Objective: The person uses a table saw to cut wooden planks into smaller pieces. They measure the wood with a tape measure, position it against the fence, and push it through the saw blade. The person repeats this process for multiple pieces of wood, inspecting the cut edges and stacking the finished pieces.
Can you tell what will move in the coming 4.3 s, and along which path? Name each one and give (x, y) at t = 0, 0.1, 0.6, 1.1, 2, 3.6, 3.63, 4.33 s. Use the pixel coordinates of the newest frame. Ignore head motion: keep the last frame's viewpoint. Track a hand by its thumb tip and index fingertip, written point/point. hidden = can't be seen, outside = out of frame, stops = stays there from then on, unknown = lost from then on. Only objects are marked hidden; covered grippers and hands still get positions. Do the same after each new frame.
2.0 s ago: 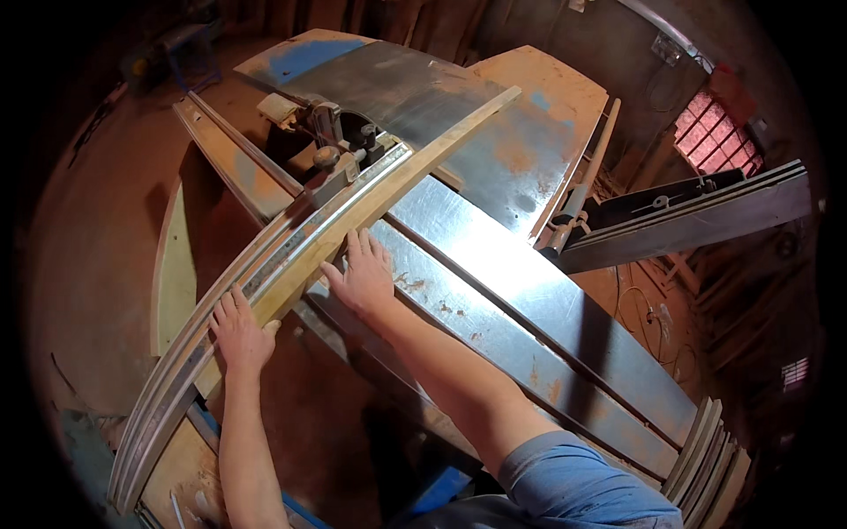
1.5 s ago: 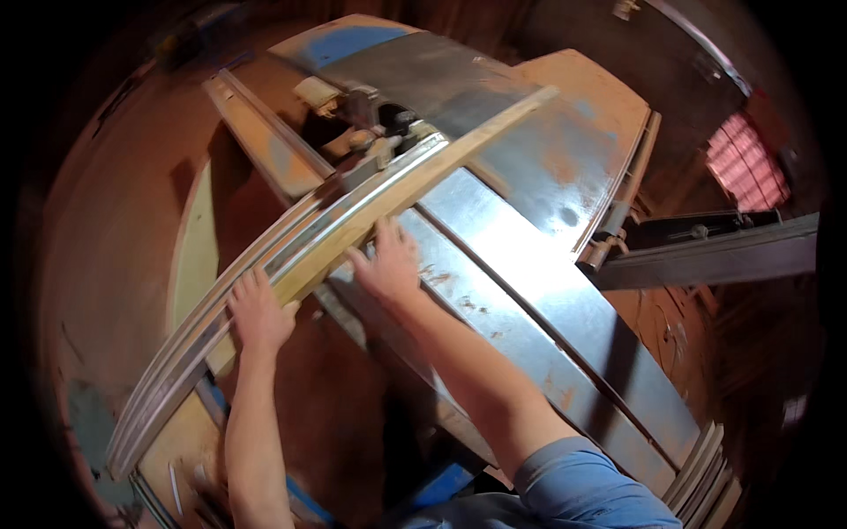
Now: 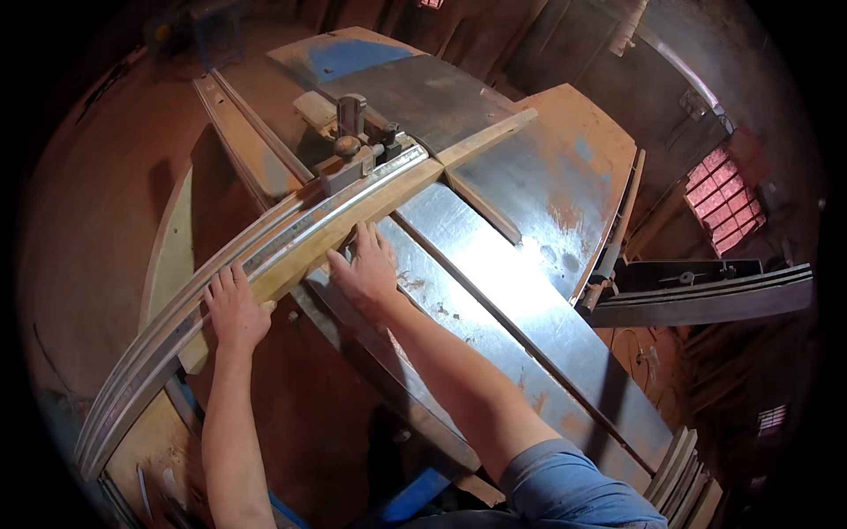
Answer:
long wooden plank: (315, 247) (308, 249) (312, 255) (309, 258) (310, 337) outside outside outside
shorter wooden plank with a dark knot: (487, 138) (487, 138) (487, 138) (489, 151) (619, 275) (547, 389) stops
steel sliding saw table with fence: (457, 294) (453, 291) (426, 286) (406, 299) (474, 332) stops
left hand: (265, 308)/(232, 262) (267, 307)/(232, 260) (266, 314)/(231, 268) (265, 316)/(231, 268) (280, 463)/(266, 432) outside outside outside
right hand: (329, 256)/(358, 223) (350, 257)/(363, 225) (512, 174)/(505, 152) (494, 165)/(480, 157) (588, 292)/(622, 276) outside outside outside

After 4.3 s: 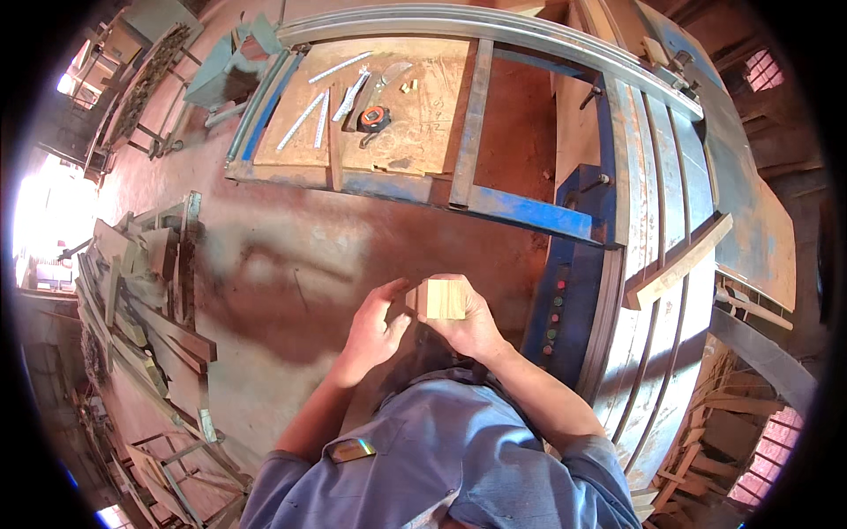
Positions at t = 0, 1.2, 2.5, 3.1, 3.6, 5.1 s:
long wooden plank: (437, 299) (407, 295) (313, 298) (323, 308) (343, 312) (280, 468)
left hand: (411, 318)/(404, 284) (412, 303)/(389, 264) (192, 292)/(193, 280) (172, 301)/(177, 294) (186, 313)/(194, 307) (252, 518)/(253, 514)
right hand: (420, 316)/(428, 286) (423, 304)/(421, 260) (413, 317)/(420, 281) (415, 314)/(414, 283) (407, 315)/(409, 283) (313, 437)/(313, 422)

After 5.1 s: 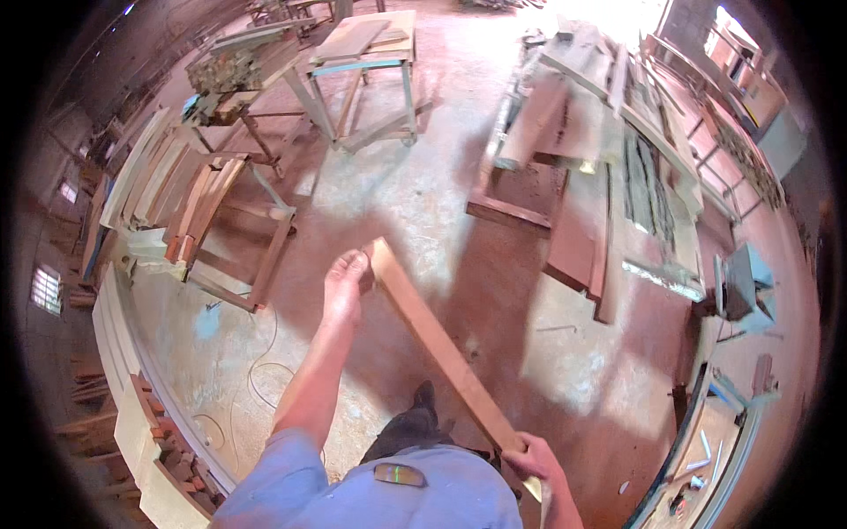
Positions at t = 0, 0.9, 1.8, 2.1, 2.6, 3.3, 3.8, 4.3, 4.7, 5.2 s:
long wooden plank: (447, 357) (381, 174) (335, 120) (360, 95) (385, 100) (379, 122) (386, 119) hidden hidden hidden
left hand: (361, 256)/(361, 251) (354, 254)/(345, 264) (314, 163)/(312, 173) (332, 128)/(329, 136) (350, 126)/(347, 132) (342, 148)/(339, 145) (336, 166)/(338, 168) (372, 150)/(379, 151) (425, 209)/(440, 218) (498, 332)/(508, 341)
right hand: (504, 454)/(510, 440) (364, 203)/(363, 216) (424, 189)/(424, 198) (427, 177)/(427, 185) (372, 202)/(372, 210) (354, 231)/(348, 233) (345, 222)/(342, 227) (369, 232)/(369, 235) (388, 289)/(387, 289) (392, 385)/(393, 379)

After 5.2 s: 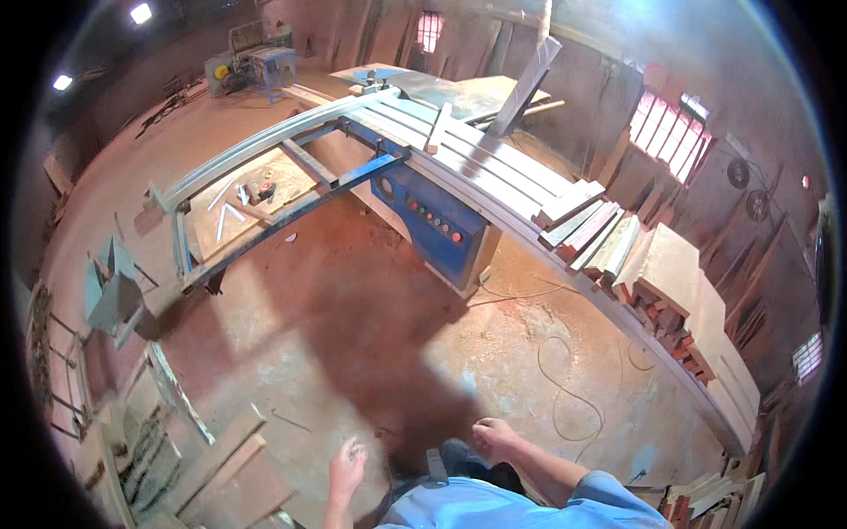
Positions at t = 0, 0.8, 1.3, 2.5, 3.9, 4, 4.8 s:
shorter wooden plank with a dark knot: (438, 128) (438, 128) (445, 124) (409, 114) (401, 113) (400, 111) (400, 97)
left hand: (362, 453)/(354, 440) (419, 201)/(408, 198) (450, 154)/(433, 147) (374, 124)/(396, 129) (370, 125)/(384, 128) (370, 123)/(385, 125) (378, 96)/(394, 100)
right hand: (473, 429)/(470, 433) (447, 266)/(445, 274) (431, 217)/(433, 224) (374, 175)/(373, 174) (371, 176)/(378, 180) stops

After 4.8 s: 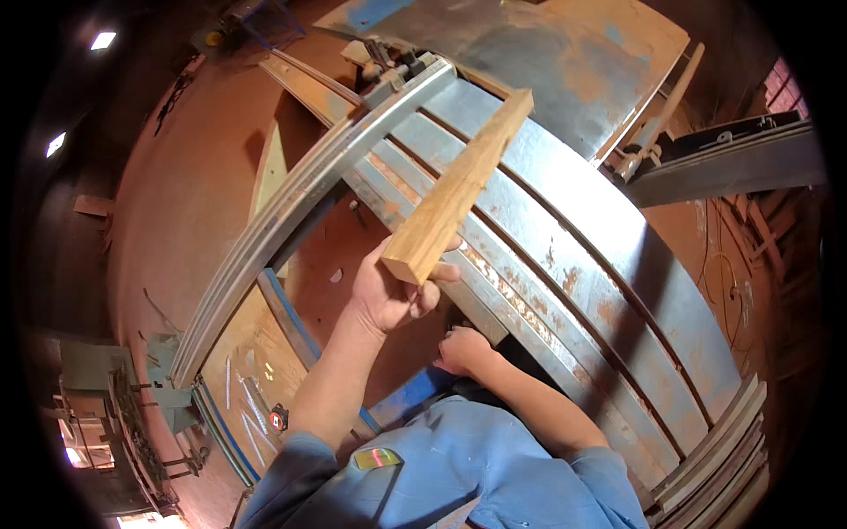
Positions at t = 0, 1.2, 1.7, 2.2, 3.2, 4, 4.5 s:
shorter wooden plank with a dark knot: (461, 185) (461, 169) (456, 151) (434, 159) (426, 115) (422, 101) (418, 103)
left hand: (395, 227)/(446, 224) (398, 246)/(390, 238) (387, 227)/(380, 197) (450, 186)/(436, 167) (439, 128)/(431, 121) (421, 117)/(419, 114) (423, 116)/(421, 115)
right hand: (436, 366)/(451, 355) (434, 368)/(450, 356) (439, 373)/(453, 362) stops

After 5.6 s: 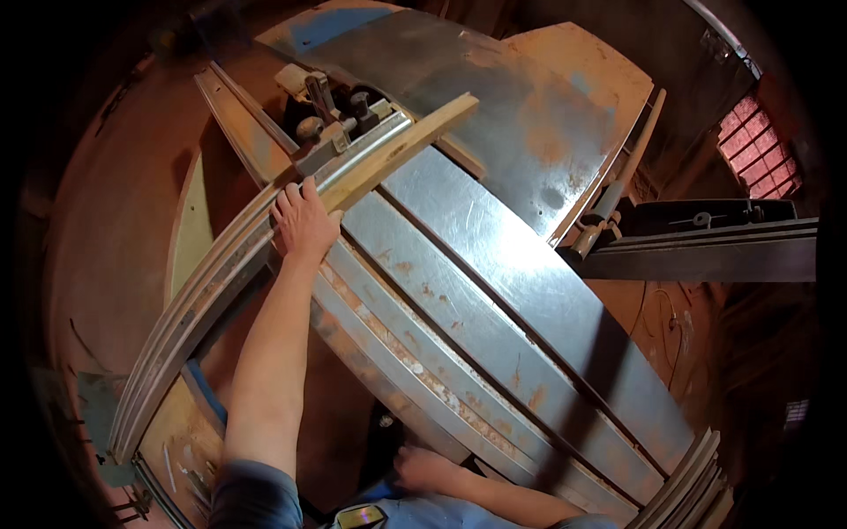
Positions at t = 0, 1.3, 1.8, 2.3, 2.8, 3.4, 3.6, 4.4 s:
shorter wooden plank with a dark knot: (381, 161) (354, 176) (355, 179) (353, 185) (322, 268) (269, 508) outside outside
small wooden block: hidden (440, 114) (440, 114) (493, 144) (578, 277) (489, 476) outside outside
steel sliding saw table with fence: (430, 271) (423, 253) (419, 250) (416, 256) (443, 283) stops
left hand: (336, 213)/(309, 180) (334, 211)/(309, 178) (339, 214)/(316, 181) (331, 212)/(320, 184) (292, 326)/(276, 306) outside outside outside
right hand: (397, 485)/(404, 467) (393, 473)/(388, 453) (487, 136)/(477, 108) (520, 153)/(521, 142) (581, 301)/(582, 276) (507, 453)/(491, 428) (439, 521)/(423, 507) outside

